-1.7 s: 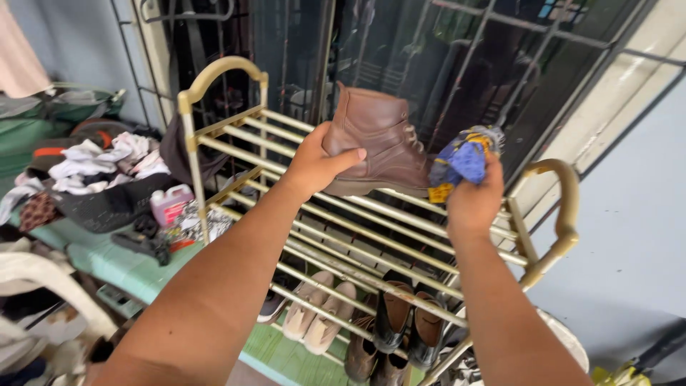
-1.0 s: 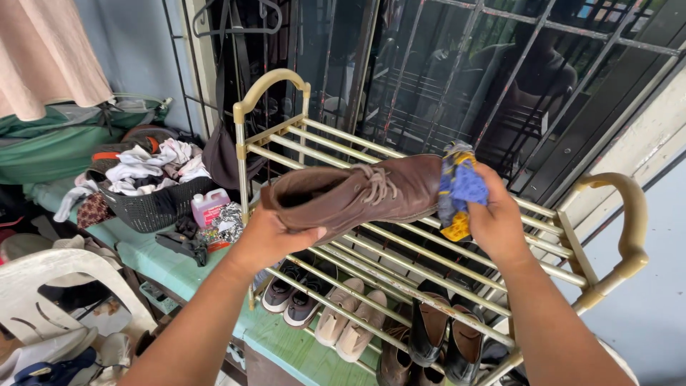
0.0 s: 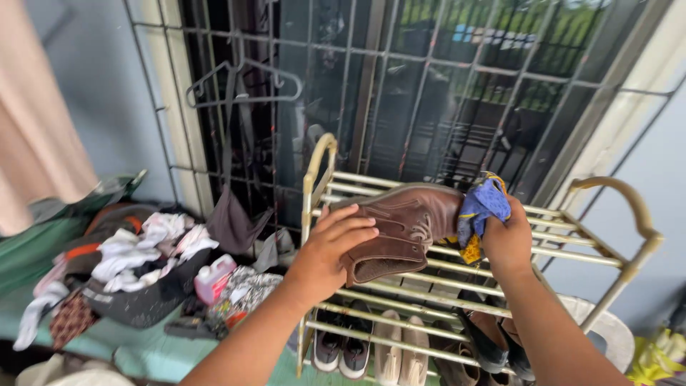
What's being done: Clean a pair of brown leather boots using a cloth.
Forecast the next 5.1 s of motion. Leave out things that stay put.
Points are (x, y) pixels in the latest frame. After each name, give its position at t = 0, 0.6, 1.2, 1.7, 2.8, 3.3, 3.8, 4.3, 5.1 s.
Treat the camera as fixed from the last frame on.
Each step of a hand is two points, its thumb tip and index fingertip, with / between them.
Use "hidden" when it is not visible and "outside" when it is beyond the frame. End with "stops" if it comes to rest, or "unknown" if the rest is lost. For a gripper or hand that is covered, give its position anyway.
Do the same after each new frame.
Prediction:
brown leather boot: (394, 227) (386, 261) (385, 236) (398, 219) (385, 210) (370, 205) (379, 212) (385, 211) (363, 195)
blue, yellow and grey cloth: (482, 212) (390, 221) (407, 202) (449, 208) (478, 212) (429, 228) (446, 225) (452, 169) (400, 183)
left hand: (361, 258)/(377, 233) (368, 251)/(379, 225) (377, 252)/(380, 222) (365, 246)/(378, 214) (361, 204)/(353, 187) (359, 206)/(347, 185) (359, 206)/(347, 189) (361, 202)/(349, 183) (358, 216)/(351, 183)
right hand: (491, 211)/(492, 196) (396, 242)/(383, 207) (418, 208)/(412, 192) (454, 221)/(458, 202) (486, 212)/(487, 205) (435, 230)/(434, 218) (430, 220)/(433, 214) (448, 172)/(453, 160) (400, 187)/(405, 170)

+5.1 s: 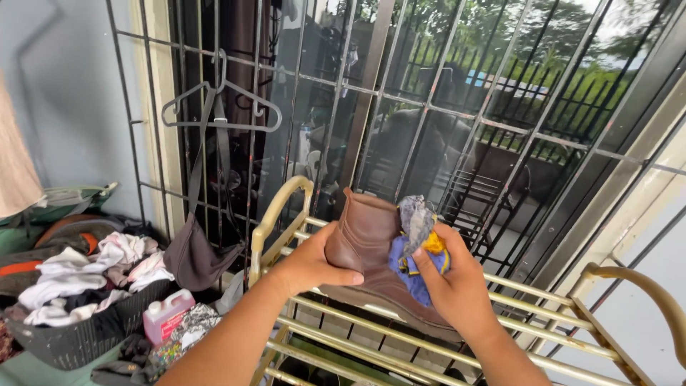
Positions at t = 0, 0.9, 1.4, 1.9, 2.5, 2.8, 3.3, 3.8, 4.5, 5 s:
brown leather boot: (370, 252) (359, 253) (376, 256) (385, 253) (381, 231) (380, 259) (383, 254) (383, 253) (390, 271) (407, 272)
blue, yellow and grey cloth: (417, 247) (404, 234) (397, 294) (389, 296) (381, 262) (383, 319) (382, 309) (378, 314) (436, 272) (484, 269)
left hand: (359, 279)/(359, 232) (353, 248)/(352, 213) (363, 243)/(379, 215) (368, 242)/(392, 223) (366, 232)/(386, 223) (366, 235)/(386, 223) (368, 238)/(383, 226) (370, 239)/(384, 227) (393, 243)/(389, 241) (387, 257)/(378, 238)
right hand: (416, 252)/(427, 230) (401, 250)/(414, 227) (395, 307)/(410, 283) (368, 309)/(397, 284) (368, 284)/(384, 264) (371, 339)/(383, 318) (365, 334)/(377, 310) (365, 338)/(377, 320) (401, 281)/(454, 256) (458, 274)/(500, 245)

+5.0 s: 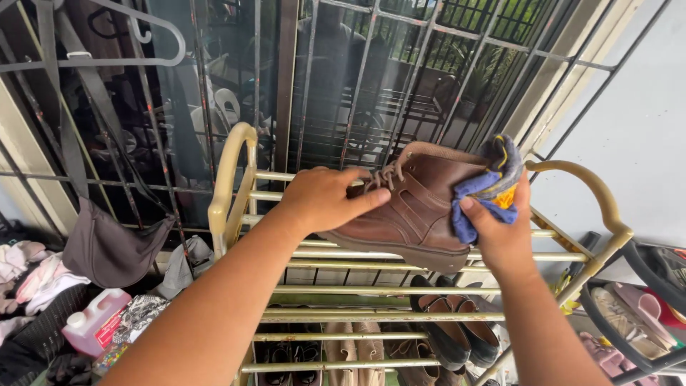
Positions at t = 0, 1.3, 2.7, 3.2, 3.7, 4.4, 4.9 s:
brown leather boot: (407, 209) (408, 213) (441, 186) (407, 210) (426, 192) (430, 207) (433, 203)
blue, yellow and grey cloth: (489, 190) (461, 189) (417, 211) (442, 184) (430, 231) (497, 212) (501, 202)
left hand: (387, 198)/(363, 178) (389, 271)/(369, 201) (390, 275)/(366, 194) (390, 273)/(368, 195) (387, 276)/(363, 197) (382, 281)/(369, 191) (390, 277)/(372, 194)
right hand: (465, 200)/(499, 162) (442, 205)/(471, 187) (413, 254)/(409, 210) (444, 215)/(459, 168) (426, 274)/(434, 224) (487, 228)/(525, 211) (495, 221)/(521, 195)

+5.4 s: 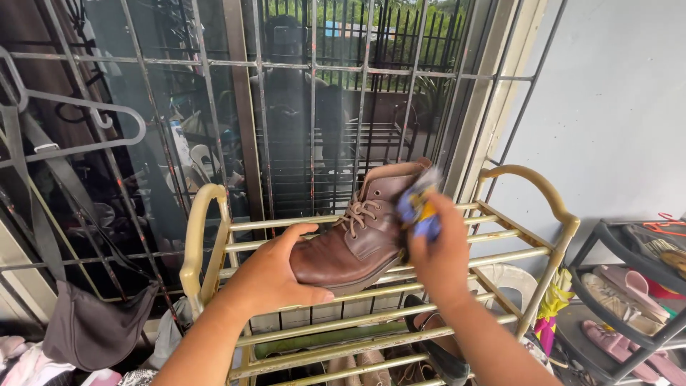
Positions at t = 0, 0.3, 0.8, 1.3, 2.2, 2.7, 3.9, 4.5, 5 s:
brown leather boot: (364, 236) (369, 219) (374, 222) (367, 226) (367, 219) (362, 228) (362, 211) (360, 226) (365, 212)
blue, yellow and grey cloth: (420, 207) (338, 267) (329, 272) (266, 279) (354, 299) (394, 271) (367, 247) (399, 257) (336, 289)
left hand: (328, 302)/(316, 224) (316, 300)/(305, 230) (324, 305)/(305, 225) (299, 267)/(288, 208) (346, 292)/(347, 251) (346, 304)/(344, 252) (355, 301)/(328, 212) (359, 297)/(326, 208) (342, 294)/(347, 226)
right hand: (418, 227)/(430, 198) (360, 297)/(340, 264) (347, 295)/(332, 258) (298, 298)/(267, 264) (345, 335)/(352, 295) (396, 286)/(398, 262) (371, 266)/(368, 244) (394, 261)/(403, 251) (336, 323)/(334, 287)

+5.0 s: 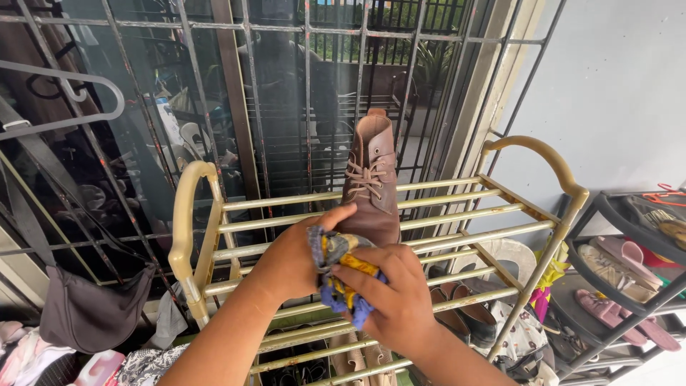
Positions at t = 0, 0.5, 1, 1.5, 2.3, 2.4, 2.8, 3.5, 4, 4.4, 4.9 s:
brown leather boot: (371, 188) (368, 201) (372, 189) (384, 212) (373, 214) (370, 211) (370, 213) (376, 212) (385, 209) (399, 212) (404, 204)
blue, yellow and grey cloth: (341, 270) (396, 220) (364, 256) (453, 217) (441, 240) (428, 213) (407, 222) (440, 217) (398, 252) (479, 216) (443, 240)
left hand: (347, 273)/(351, 203) (367, 292)/(352, 214) (359, 289)/(353, 217) (345, 287)/(330, 218) (330, 283)/(320, 220) (330, 283)/(320, 220) (333, 285)/(320, 222) (331, 288)/(320, 225) (330, 287)/(322, 226) (347, 271)/(337, 227) (360, 276)/(337, 230)
right hand: (341, 304)/(339, 269) (397, 229)/(402, 207) (363, 289)/(368, 255) (455, 221)/(476, 205) (456, 258)/(452, 223) (442, 236)/(442, 205) (387, 234)/(399, 214) (425, 230)/(439, 214) (392, 279)/(397, 255) (451, 228)/(472, 221) (432, 266)/(449, 234)

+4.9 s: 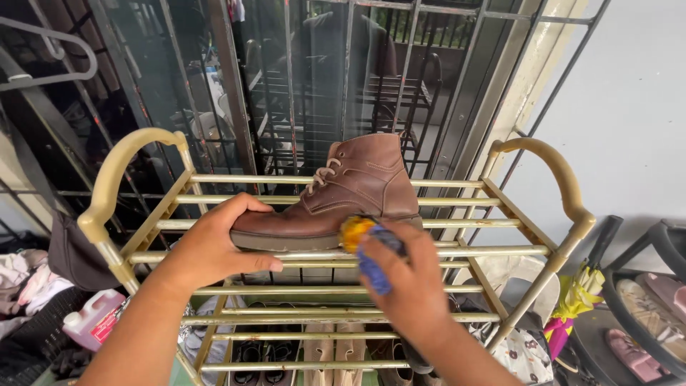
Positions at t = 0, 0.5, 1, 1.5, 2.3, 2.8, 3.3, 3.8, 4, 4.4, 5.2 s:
brown leather boot: (348, 198) (347, 201) (337, 210) (349, 198) (334, 203) (340, 196) (364, 180) (364, 210) (348, 213) (338, 220) (353, 209)
blue, yellow and grey cloth: (370, 247) (401, 239) (375, 218) (379, 238) (372, 147) (391, 179) (394, 214) (425, 199) (407, 195) (370, 173) (398, 218)
left hand: (278, 270)/(267, 217) (287, 262)/(269, 216) (267, 258)/(277, 214) (301, 265)/(285, 191) (295, 261)/(284, 193) (288, 260)/(291, 189) (358, 167)/(327, 164) (334, 163)/(336, 151) (317, 156)/(342, 161) (317, 155)/(344, 163) (323, 166)/(326, 158)
right hand: (359, 273)/(368, 241) (392, 257)/(393, 224) (375, 246)/(359, 209) (370, 279)/(370, 254) (360, 167)/(357, 137) (388, 208)/(394, 179) (390, 249)/(392, 227) (426, 191)/(429, 166) (407, 221)/(415, 187) (346, 212)/(353, 171) (390, 240)/(398, 219)

